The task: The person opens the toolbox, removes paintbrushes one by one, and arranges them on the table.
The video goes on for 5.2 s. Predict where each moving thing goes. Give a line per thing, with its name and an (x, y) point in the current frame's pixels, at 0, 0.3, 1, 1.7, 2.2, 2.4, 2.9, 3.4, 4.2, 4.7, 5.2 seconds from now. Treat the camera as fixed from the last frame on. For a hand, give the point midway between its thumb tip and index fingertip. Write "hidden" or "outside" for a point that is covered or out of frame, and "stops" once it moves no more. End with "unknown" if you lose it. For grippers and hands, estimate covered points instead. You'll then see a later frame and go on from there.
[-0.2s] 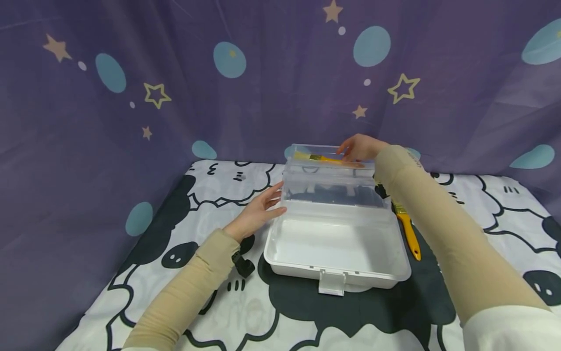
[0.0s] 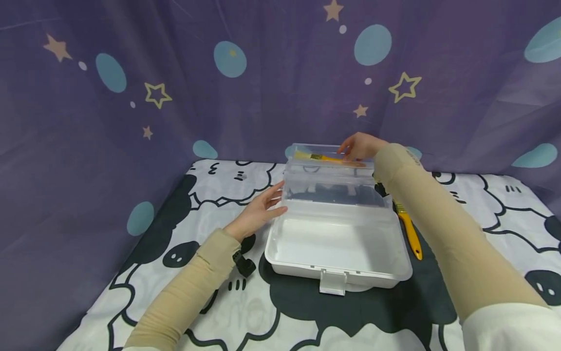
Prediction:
yellow-handled paintbrush: (330, 159) (329, 159) (330, 157) (330, 158) (331, 157) (330, 153) (331, 149) (331, 145) (331, 137) (338, 136) (344, 139)
right hand: (334, 158) (334, 159) (334, 157) (337, 157) (333, 157) (333, 154) (333, 151) (334, 149) (330, 143) (337, 141) (342, 144)

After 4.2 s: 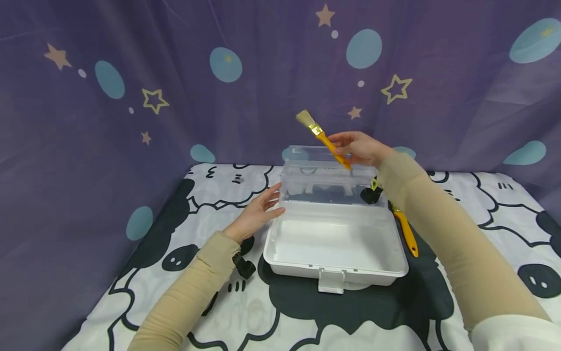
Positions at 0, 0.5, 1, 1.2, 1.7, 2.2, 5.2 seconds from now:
yellow-handled paintbrush: (325, 139) (332, 139) (338, 141) (341, 144) (350, 157) (353, 168) hidden
right hand: (325, 145) (331, 143) (337, 146) (339, 150) (348, 161) (349, 173) unknown

